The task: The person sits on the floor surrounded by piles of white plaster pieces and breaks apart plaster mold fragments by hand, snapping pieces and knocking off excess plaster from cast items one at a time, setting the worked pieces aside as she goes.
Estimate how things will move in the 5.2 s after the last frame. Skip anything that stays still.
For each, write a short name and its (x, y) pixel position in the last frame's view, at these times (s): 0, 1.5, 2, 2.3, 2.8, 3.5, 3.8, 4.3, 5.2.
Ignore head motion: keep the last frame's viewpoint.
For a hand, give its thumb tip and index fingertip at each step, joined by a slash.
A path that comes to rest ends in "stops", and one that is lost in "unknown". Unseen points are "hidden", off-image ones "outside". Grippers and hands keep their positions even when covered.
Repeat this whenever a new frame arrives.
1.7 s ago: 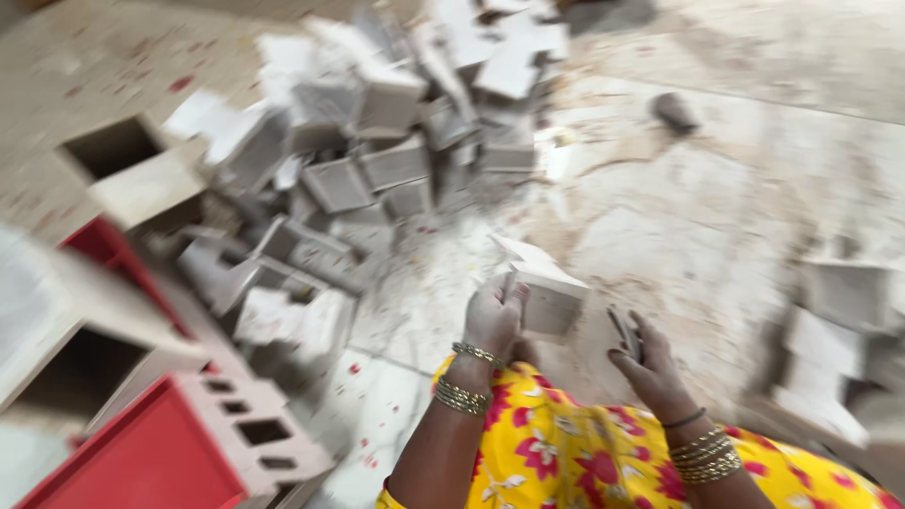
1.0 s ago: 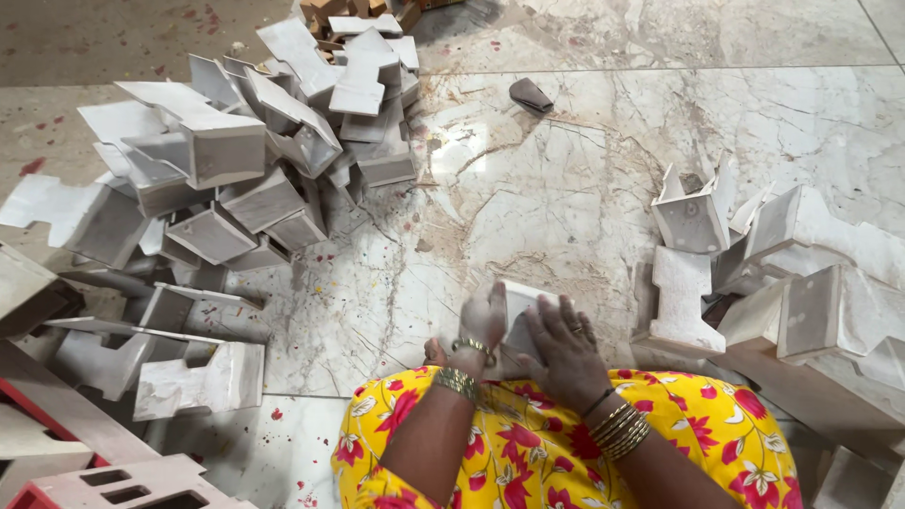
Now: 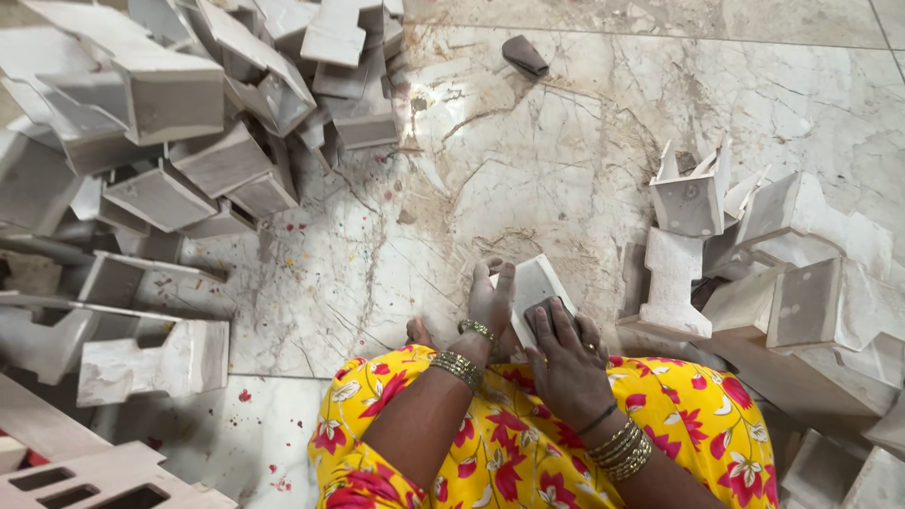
white notched open-sided box piece: (534, 294) (530, 308) (537, 303) (541, 301) (535, 298) (510, 312) (526, 307) stops
dark folded sandpaper: (544, 317) (553, 297) (556, 294) (557, 292) (560, 289) hidden hidden hidden hidden
left hand: (508, 266)/(496, 259) (492, 261)/(512, 282) (501, 263)/(535, 280) (503, 261)/(531, 271) (517, 261)/(517, 257) (476, 254)/(476, 278) (471, 259)/(484, 282) (474, 252)/(476, 275) (471, 252)/(474, 270)
right hand: (532, 350)/(539, 311) (545, 328)/(556, 288) (510, 363)/(508, 324) (506, 328)/(510, 286) (557, 306)/(557, 273) (536, 292)/(549, 262) (478, 376)/(486, 320) (495, 365)/(507, 307) (492, 396)/(499, 327)

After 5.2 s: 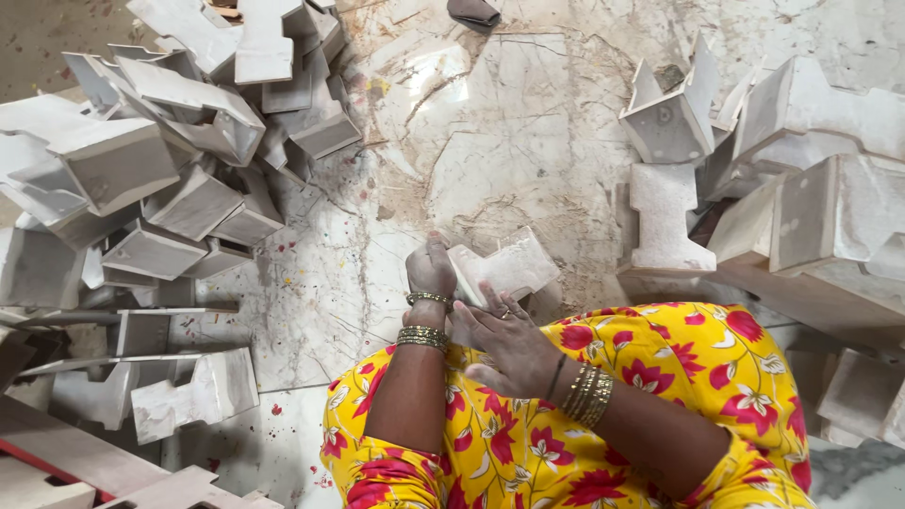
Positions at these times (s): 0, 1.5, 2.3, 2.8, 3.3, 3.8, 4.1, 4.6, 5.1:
white notched open-sided box piece: (503, 270) (523, 278) (485, 287) (493, 270) (499, 259) (499, 257) (495, 255) (488, 251) (488, 246)
left hand: (433, 232)/(446, 247) (463, 247)/(465, 258) (453, 237)/(458, 258) (508, 285)/(454, 229) (498, 263)/(448, 219) (489, 253)/(447, 222) (483, 253)/(443, 220) (488, 252)/(446, 217) (444, 221)/(438, 214)
right hand: (466, 372)/(461, 303) (481, 296)/(482, 258) (484, 288)/(489, 239) (508, 277)/(498, 233) (537, 247)/(515, 214) (556, 248)/(544, 204) (563, 226)/(549, 208) (519, 241)/(500, 211) (480, 316)/(456, 279)

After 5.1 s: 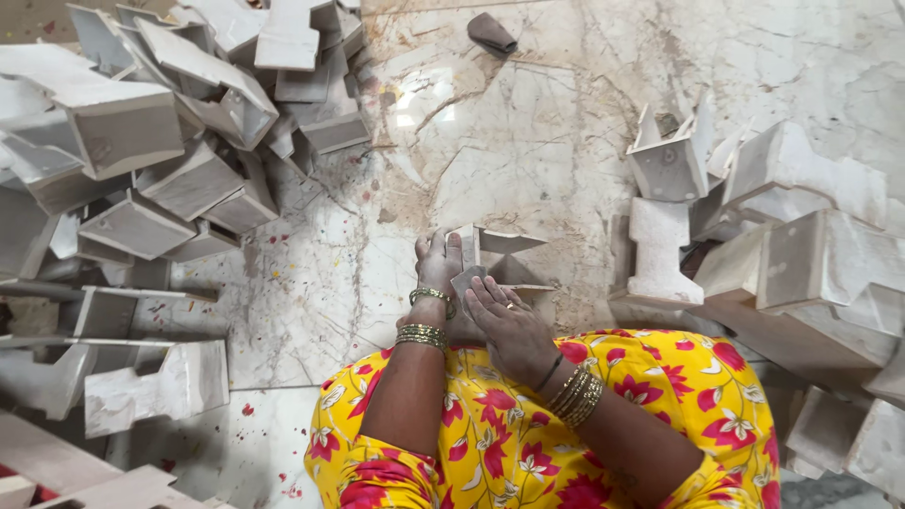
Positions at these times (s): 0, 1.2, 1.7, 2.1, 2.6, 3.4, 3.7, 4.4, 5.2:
white notched open-sided box piece: (493, 263) (497, 267) (490, 283) (491, 285) (496, 282) (486, 276) (502, 268) (505, 262) (496, 261)
dark folded sandpaper: (468, 281) (519, 265) hidden hidden hidden hidden (541, 248) (513, 245) (536, 245)
left hand: (454, 234)/(446, 227) (486, 250)/(449, 236) (478, 248)/(439, 241) (477, 249)/(436, 244) (478, 248)/(442, 236) (472, 243)/(439, 234) (476, 237)/(443, 244) (496, 256)/(440, 238) (487, 273)/(439, 242)
right hand: (491, 330)/(470, 291) (535, 305)/(516, 279) (531, 316)/(531, 277) (524, 307)/(520, 266) (546, 304)/(532, 258) (509, 305)/(502, 260) (533, 298)/(540, 242) (510, 297)/(518, 245) (520, 262)/(535, 231)

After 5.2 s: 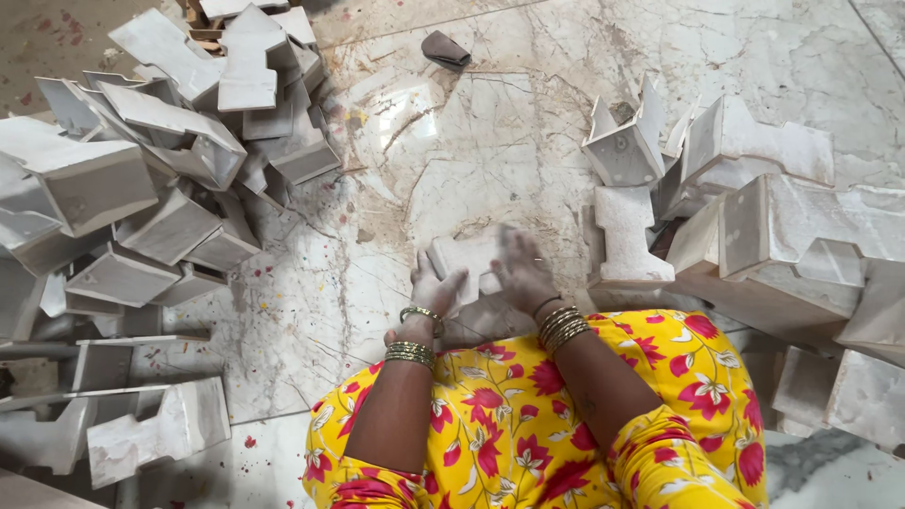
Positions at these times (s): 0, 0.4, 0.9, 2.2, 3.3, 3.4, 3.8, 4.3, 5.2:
white notched open-sided box piece: (472, 262) (480, 271) (485, 251) (496, 261) (500, 265) (500, 262) (500, 279) (498, 261) (518, 257)
dark folded sandpaper: (508, 240) (530, 237) (497, 263) (515, 243) (544, 232) (528, 221) (549, 220) (572, 220) (477, 282)
left hand: (464, 273)/(416, 250) (462, 273)/(432, 252) (488, 291)/(477, 280) (495, 294)/(496, 291) (497, 297)/(503, 281) (501, 297)/(508, 274) (504, 287)/(503, 282) (484, 291)/(500, 274) (463, 264)/(471, 253)
right hand: (494, 259)/(506, 227) (514, 242)/(518, 234) (489, 273)/(495, 254) (510, 253)/(507, 252) (543, 225)/(541, 222) (530, 223)/(534, 208) (465, 239)/(458, 217) (575, 226)/(575, 210) (488, 308)/(476, 281)

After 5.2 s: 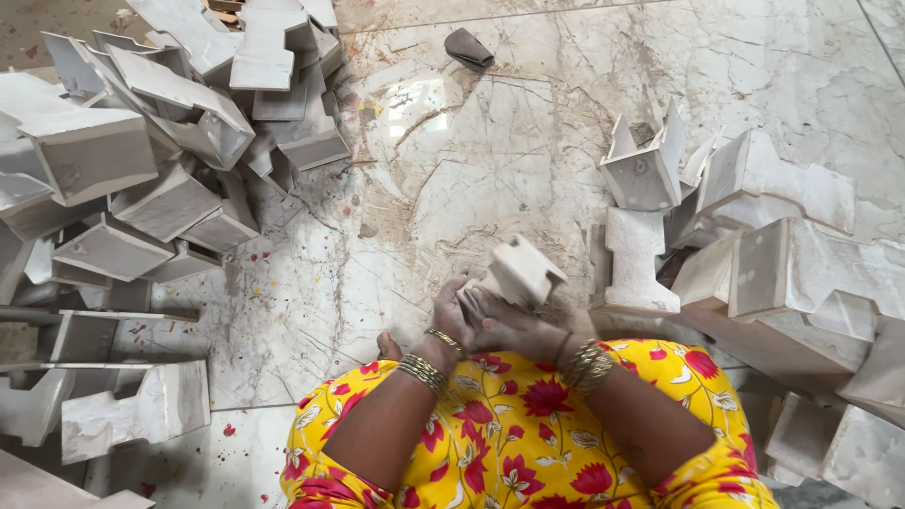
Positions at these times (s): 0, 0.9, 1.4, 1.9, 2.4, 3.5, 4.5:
white notched open-sided box piece: (519, 277) (507, 280) (504, 282) (506, 287) (502, 283) (501, 296) (476, 287)
dark folded sandpaper: (475, 300) (486, 301) (490, 301) (498, 315) (483, 306) (496, 330) hidden
left hand: (462, 279)/(472, 267) (447, 267)/(459, 263) (451, 260)/(465, 261) (452, 259)/(463, 265) (449, 254)/(458, 262) (450, 260)/(460, 261) (438, 253)/(429, 261)
right hand: (483, 328)/(474, 298) (470, 304)/(462, 277) (493, 315)/(495, 316) (505, 326)/(508, 323) (479, 317)/(485, 316) (505, 345)/(503, 319) (503, 279)/(510, 282)

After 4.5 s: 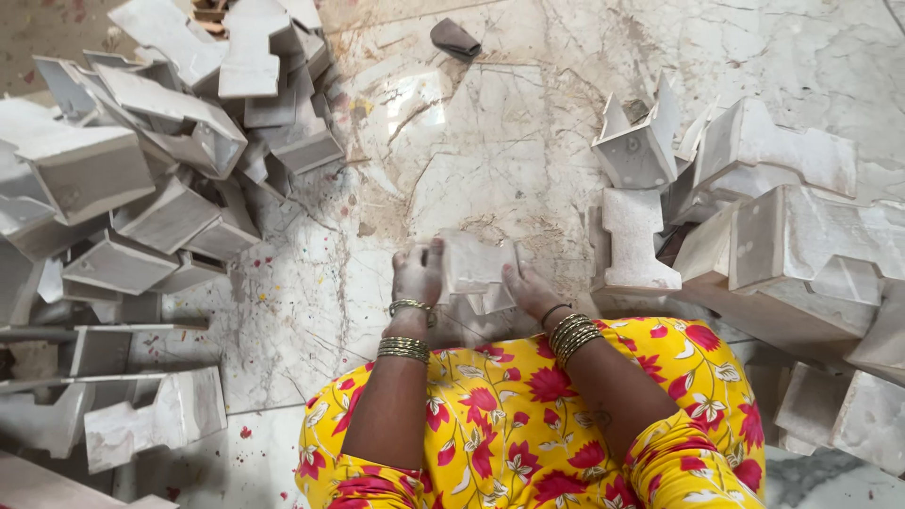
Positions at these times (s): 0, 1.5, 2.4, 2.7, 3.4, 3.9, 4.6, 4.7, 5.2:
white notched open-sided box piece: (477, 274) (463, 290) (466, 263) (476, 258) (450, 265) (443, 263) (484, 251) (493, 257) (470, 278)
dark folded sandpaper: hidden hidden (501, 256) (526, 253) (501, 277) (475, 269) (559, 245) (566, 239) (463, 292)
left hand: (437, 243)/(429, 251) (419, 250)/(400, 232) (451, 245)/(461, 259) (462, 248)/(455, 257) (447, 257)/(425, 252) (407, 251)/(378, 235) (437, 237)/(447, 254) (455, 248)/(462, 257) (423, 246)/(465, 254)
right hand: (503, 265)/(511, 267) (493, 279)/(492, 275) (486, 291)/(497, 249) (518, 256)/(517, 252) (507, 290)/(498, 268) (485, 300)/(471, 270) (541, 240)/(533, 230) (542, 235)/(539, 221) (450, 324)/(474, 254)

